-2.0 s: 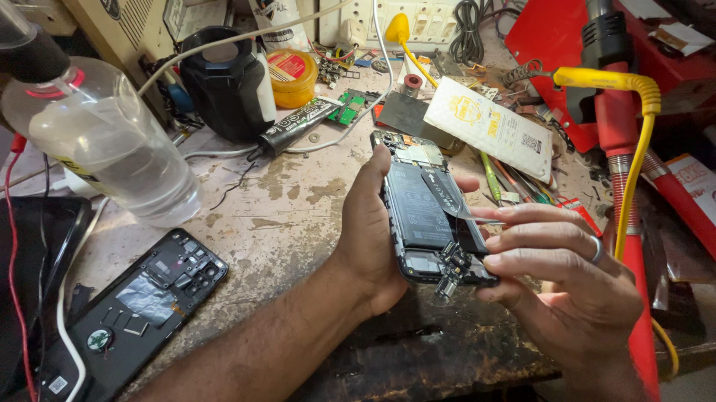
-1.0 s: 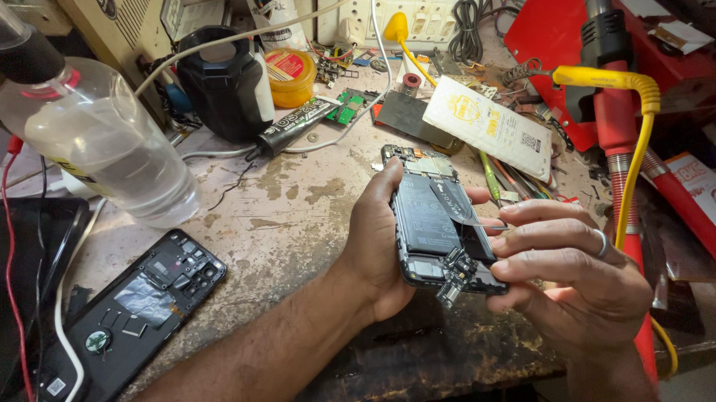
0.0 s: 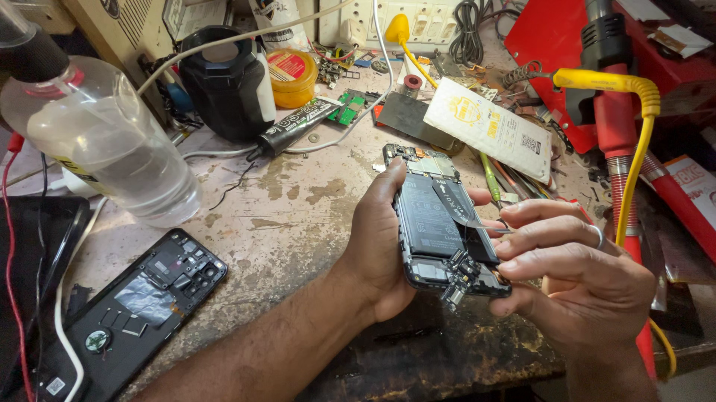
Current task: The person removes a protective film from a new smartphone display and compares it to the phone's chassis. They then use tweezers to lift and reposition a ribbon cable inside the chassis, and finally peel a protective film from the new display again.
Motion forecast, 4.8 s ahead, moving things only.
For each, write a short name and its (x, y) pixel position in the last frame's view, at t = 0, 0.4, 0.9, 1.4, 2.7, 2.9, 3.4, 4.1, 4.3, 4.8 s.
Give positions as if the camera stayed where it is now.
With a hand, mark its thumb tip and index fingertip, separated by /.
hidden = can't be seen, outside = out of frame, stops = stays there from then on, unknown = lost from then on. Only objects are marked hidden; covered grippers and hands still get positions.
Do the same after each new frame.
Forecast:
opened smartphone chassis with battery: (441, 218) (439, 216) (439, 218) (435, 216) (443, 218) (443, 218) (439, 218) (431, 206) (427, 194) (427, 187)
left hand: (398, 156)/(485, 192) (396, 154)/(485, 192) (396, 157)/(483, 192) (392, 155)/(480, 190) (402, 157)/(483, 190) (403, 157)/(485, 193) (399, 157)/(482, 192) (377, 145)/(474, 176) (356, 136)/(475, 176) (350, 136)/(468, 172)
right hand: (491, 305)/(508, 265) (492, 305)/(512, 265) (489, 310)/(507, 269) (480, 307)/(499, 270) (501, 325)/(507, 278) (499, 325)/(506, 277) (486, 314)/(500, 276) (482, 291)/(498, 261) (488, 281)/(507, 245) (493, 283)/(507, 240)

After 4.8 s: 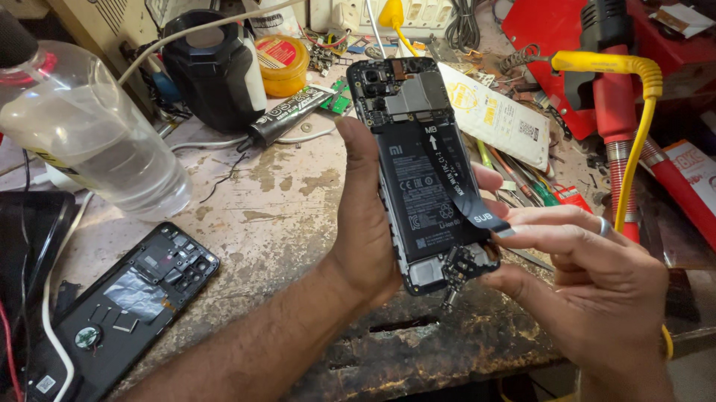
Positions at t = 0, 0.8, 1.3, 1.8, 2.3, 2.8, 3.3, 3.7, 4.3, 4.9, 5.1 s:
opened smartphone chassis with battery: (423, 176) (424, 174) (418, 177) (419, 181) (418, 180) (416, 181) (406, 187) (419, 193) (414, 194) (419, 202) (434, 209)
left hand: (341, 123)/(465, 160) (353, 133)/(469, 170) (348, 135)/(453, 144) (360, 139)/(448, 162) (360, 136)/(445, 175) (356, 138)/(441, 177) (338, 137)/(427, 151) (352, 134)/(451, 160) (348, 134)/(441, 158) (353, 142)/(453, 173) (372, 146)/(458, 177)
right hand: (491, 274)/(505, 230) (486, 261)/(486, 238) (488, 261)/(484, 242) (479, 262)/(478, 244) (475, 262)/(474, 247) (476, 262)/(474, 246) (462, 270)/(475, 238) (472, 282)/(487, 248) (470, 273)/(484, 243) (479, 265)/(492, 242) (496, 289)/(498, 254)

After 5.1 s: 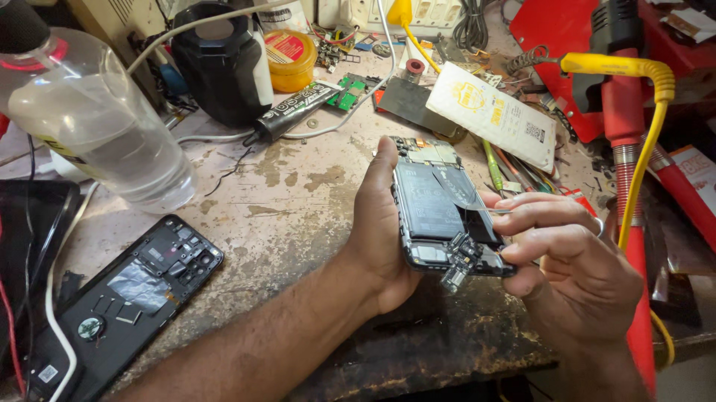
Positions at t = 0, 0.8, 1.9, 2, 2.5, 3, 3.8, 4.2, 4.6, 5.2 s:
opened smartphone chassis with battery: (445, 204) (443, 206) (444, 208) (445, 208) (444, 205) (422, 163) (430, 161) (448, 172) (448, 235) (432, 231)
left hand: (382, 139)/(468, 173) (397, 146)/(464, 175) (401, 153)/(469, 178) (404, 151)/(470, 178) (404, 150)/(469, 172) (366, 112)/(469, 130) (411, 172)/(470, 99) (385, 153)/(437, 110) (429, 152)/(446, 163) (434, 169)/(448, 146)
right hand: (508, 285)/(510, 251) (501, 285)/(504, 250) (500, 294)/(509, 257) (498, 298)/(510, 257) (493, 301)/(508, 258) (493, 258)/(508, 229) (528, 239)/(504, 199) (540, 182)/(520, 155) (512, 156)/(490, 144) (474, 163)/(460, 153)

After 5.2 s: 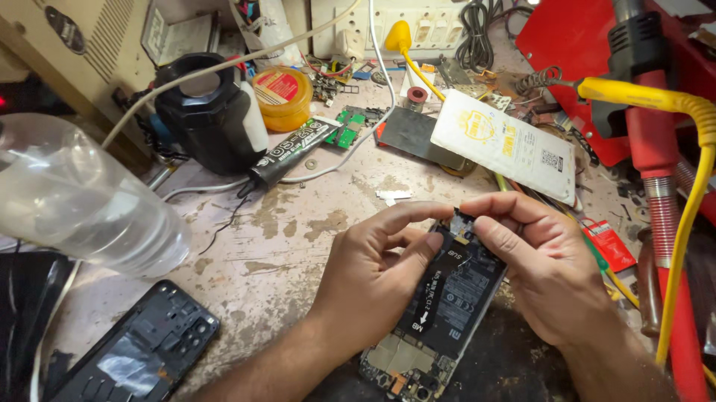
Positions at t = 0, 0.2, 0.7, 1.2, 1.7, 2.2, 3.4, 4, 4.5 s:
opened smartphone chassis with battery: (443, 310) (435, 309) (447, 323) (442, 335) (439, 337) (440, 286) (368, 226) (371, 231) (376, 233)
left hand: (441, 242)/(455, 214) (438, 246)/(451, 215) (450, 260)/(457, 230) (439, 253)/(440, 261) (439, 260)/(441, 264) (385, 200)/(400, 205) (280, 184)/(392, 161) (267, 189)/(403, 181) (283, 190)/(404, 191)
right hand: (486, 225)/(469, 212) (471, 234)/(467, 219) (477, 240)/(474, 219) (462, 260)/(454, 239) (466, 259)/(450, 243) (508, 214)/(490, 200) (479, 264)/(453, 247) (471, 293)/(453, 273) (459, 302)/(448, 278)

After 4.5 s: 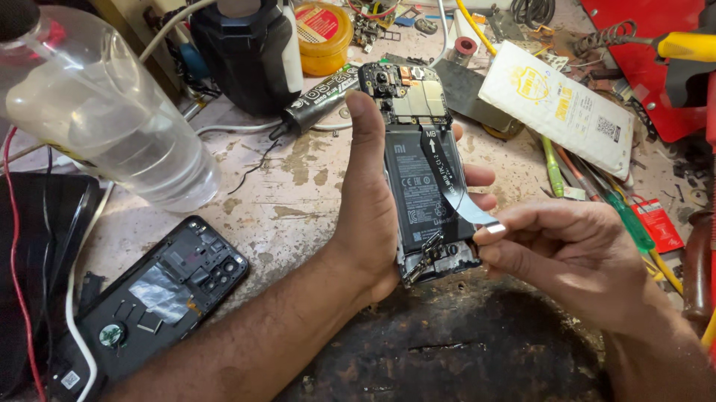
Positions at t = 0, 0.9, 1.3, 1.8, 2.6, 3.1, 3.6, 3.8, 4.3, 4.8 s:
opened smartphone chassis with battery: (423, 175) (426, 175) (426, 175) (420, 176) (421, 171) (406, 158) (406, 157) (390, 156) (393, 156) (406, 170)
left hand: (345, 101)/(459, 133) (370, 104)/(461, 148) (382, 108)/(451, 147) (376, 112)/(446, 147) (377, 109)/(448, 142) (342, 107)/(434, 125) (336, 122)/(441, 137) (310, 114)/(415, 118) (308, 113)/(429, 131) (308, 113)/(426, 133)
right hand: (497, 259)/(488, 234) (477, 257)/(473, 242) (471, 264)/(468, 246) (470, 260)/(460, 246) (470, 250)/(464, 238) (479, 245)/(478, 210) (467, 226)/(471, 216) (465, 230)/(458, 212) (470, 229)/(479, 204) (470, 241)/(483, 214)

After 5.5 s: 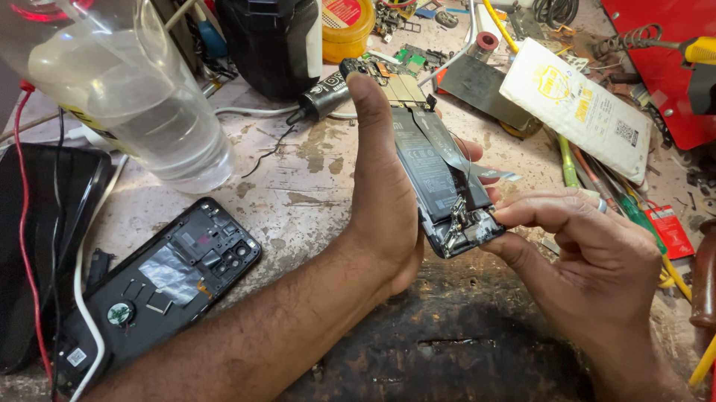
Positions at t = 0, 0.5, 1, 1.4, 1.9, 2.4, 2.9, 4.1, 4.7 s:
opened smartphone chassis with battery: (431, 162) (444, 171) (457, 177) (453, 179) (450, 177) (447, 174) (443, 163) (441, 165) (454, 167)
left hand: (345, 83)/(458, 132) (360, 88)/(470, 139) (371, 90)/(484, 148) (369, 90)/(482, 147) (368, 89)/(474, 141) (364, 92)/(473, 146) (368, 85)/(461, 124) (370, 88)/(463, 119) (376, 82)/(480, 130)
right hand: (490, 240)/(506, 210) (487, 258)/(512, 225) (494, 278)/(527, 240) (487, 276)/(518, 238) (494, 277)/(517, 240) (487, 260)/(518, 229) (478, 263)/(503, 229) (486, 247)/(512, 229) (486, 262)/(523, 229)

